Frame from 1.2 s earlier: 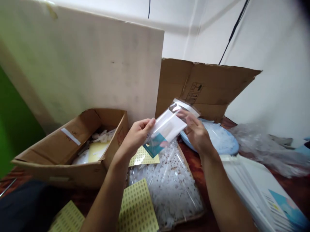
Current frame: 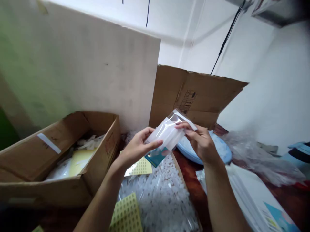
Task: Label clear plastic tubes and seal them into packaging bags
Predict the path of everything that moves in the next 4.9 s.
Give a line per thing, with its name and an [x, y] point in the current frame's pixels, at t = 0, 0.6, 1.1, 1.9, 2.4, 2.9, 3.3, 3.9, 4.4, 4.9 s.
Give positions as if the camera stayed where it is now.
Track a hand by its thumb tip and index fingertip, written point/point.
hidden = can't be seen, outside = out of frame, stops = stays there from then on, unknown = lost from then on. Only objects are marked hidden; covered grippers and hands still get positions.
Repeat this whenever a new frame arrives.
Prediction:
clear packaging bag with printed card: [167, 137] [168, 139] [166, 134] [164, 159] [170, 157] [161, 143] [161, 138] [158, 144] [157, 140] [158, 136]
left hand: [164, 141]/[160, 137] [165, 144]/[160, 140] [156, 146]/[152, 138] [161, 161]/[160, 151] [164, 174]/[160, 153] [158, 163]/[154, 148] [159, 156]/[157, 139] [158, 156]/[156, 143] [156, 156]/[154, 141] [158, 151]/[155, 139]
right hand: [184, 130]/[179, 127] [180, 137]/[171, 130] [182, 145]/[163, 135] [171, 163]/[161, 151] [177, 145]/[169, 146] [196, 131]/[189, 127] [183, 132]/[179, 130] [174, 145]/[162, 139] [172, 146]/[158, 136] [170, 140]/[163, 135]

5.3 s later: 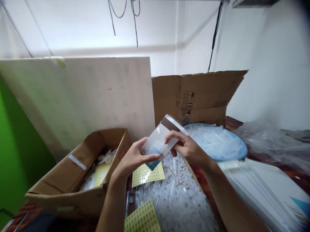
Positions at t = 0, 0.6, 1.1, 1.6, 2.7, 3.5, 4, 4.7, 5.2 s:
clear packaging bag with printed card: [160, 142] [169, 133] [170, 159] [174, 172] [180, 162] [175, 162] [160, 141] [159, 144] [156, 129]
white adhesive backing strip: hidden hidden [163, 131] [161, 138] [144, 136] hidden hidden hidden hidden
left hand: [161, 157]/[157, 147] [170, 152]/[173, 132] [164, 142]/[168, 140] [162, 142]/[166, 141] [135, 135]/[133, 134] [96, 142]/[98, 135] [169, 143]/[162, 131] [153, 137]/[154, 133] [149, 135]/[151, 136]
right hand: [170, 145]/[166, 145] [179, 125]/[168, 122] [163, 137]/[160, 147] [161, 145]/[157, 148] [172, 132]/[165, 138] [169, 133]/[167, 137] [175, 128]/[161, 131] [166, 136]/[165, 138] [170, 135]/[170, 136]

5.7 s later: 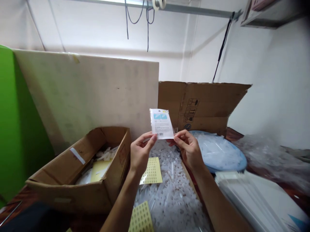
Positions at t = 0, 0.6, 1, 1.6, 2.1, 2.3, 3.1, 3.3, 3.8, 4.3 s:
clear packaging bag with printed card: [162, 124] [163, 123] [166, 122] [166, 120] [167, 122] [168, 123] [173, 126] [175, 127] [176, 129] [173, 132]
left hand: [156, 137]/[156, 134] [159, 137]/[158, 134] [162, 138]/[161, 136] [162, 138]/[159, 141] [161, 138]/[159, 141] [162, 138]/[160, 142] [163, 141]/[159, 145] [163, 141]/[160, 144] [166, 143]/[160, 139] [163, 142]/[160, 143]
right hand: [175, 137]/[176, 137] [177, 137]/[179, 135] [182, 135]/[183, 136] [185, 135]/[186, 137] [182, 135]/[185, 139] [183, 134]/[186, 140] [175, 140]/[174, 129] [181, 135]/[177, 127] [182, 131]/[177, 126] [177, 136]/[171, 128]

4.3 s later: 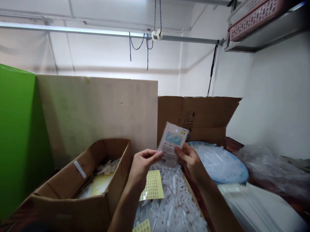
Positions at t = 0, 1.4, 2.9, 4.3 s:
left hand: [164, 153]/[161, 155] [158, 147]/[157, 156] [177, 211]/[180, 201] [171, 182]/[176, 182]
right hand: [176, 147]/[171, 139] [184, 150]/[170, 143] [203, 167]/[205, 172] [170, 175]/[169, 178]

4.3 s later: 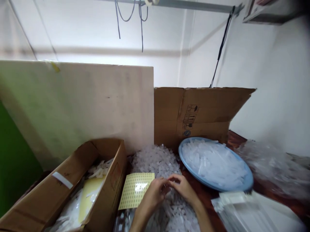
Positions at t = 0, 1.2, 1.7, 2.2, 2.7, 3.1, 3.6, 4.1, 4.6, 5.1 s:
clear plastic tubes: [168, 182] [166, 177] [169, 178] [164, 179] [170, 179] [171, 176] [162, 168] [157, 167] [159, 168] [164, 169]
left hand: [169, 189]/[173, 188] [166, 177]/[165, 175] [172, 178]/[166, 183] [164, 179]/[164, 183] [149, 168]/[152, 171] [153, 171]/[155, 174] [158, 171]/[159, 168] [157, 167]/[156, 163] [155, 167]/[156, 159] [162, 171]/[164, 168]
right hand: [167, 181]/[166, 183] [167, 178]/[168, 179] [170, 178]/[177, 182] [167, 178]/[167, 180] [170, 178]/[167, 178] [170, 180]/[169, 175] [163, 165]/[161, 170] [160, 170]/[162, 172] [160, 170]/[161, 168] [166, 172]/[168, 165]

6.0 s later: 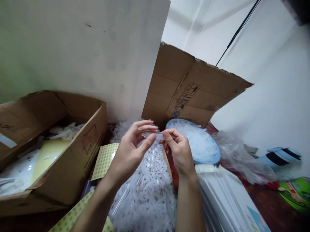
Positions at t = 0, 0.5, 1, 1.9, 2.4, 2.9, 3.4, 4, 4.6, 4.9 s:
clear plastic tubes: [155, 136] [134, 138] [129, 148] [166, 136] [170, 139] [160, 138] [162, 140] [157, 142] [174, 142] [177, 143]
small yellow sticker sheet: [108, 161] [108, 161] [108, 161] [108, 161] [108, 161] [108, 161] [123, 162] [121, 157] [147, 158] [156, 161]
left hand: [155, 134]/[154, 125] [103, 117]/[110, 120] [98, 114]/[100, 143] [152, 142]/[149, 143] [148, 161]/[145, 165] [158, 148]/[152, 153] [130, 154]/[127, 147] [123, 153]/[125, 144] [149, 142]/[153, 128] [156, 143]/[160, 130]
right hand: [163, 131]/[161, 135] [138, 140]/[142, 136] [131, 134]/[131, 145] [164, 135]/[165, 134] [165, 139]/[164, 143] [160, 136]/[153, 135] [156, 134]/[155, 141] [147, 140]/[151, 145] [159, 139]/[154, 142] [163, 140]/[157, 143]

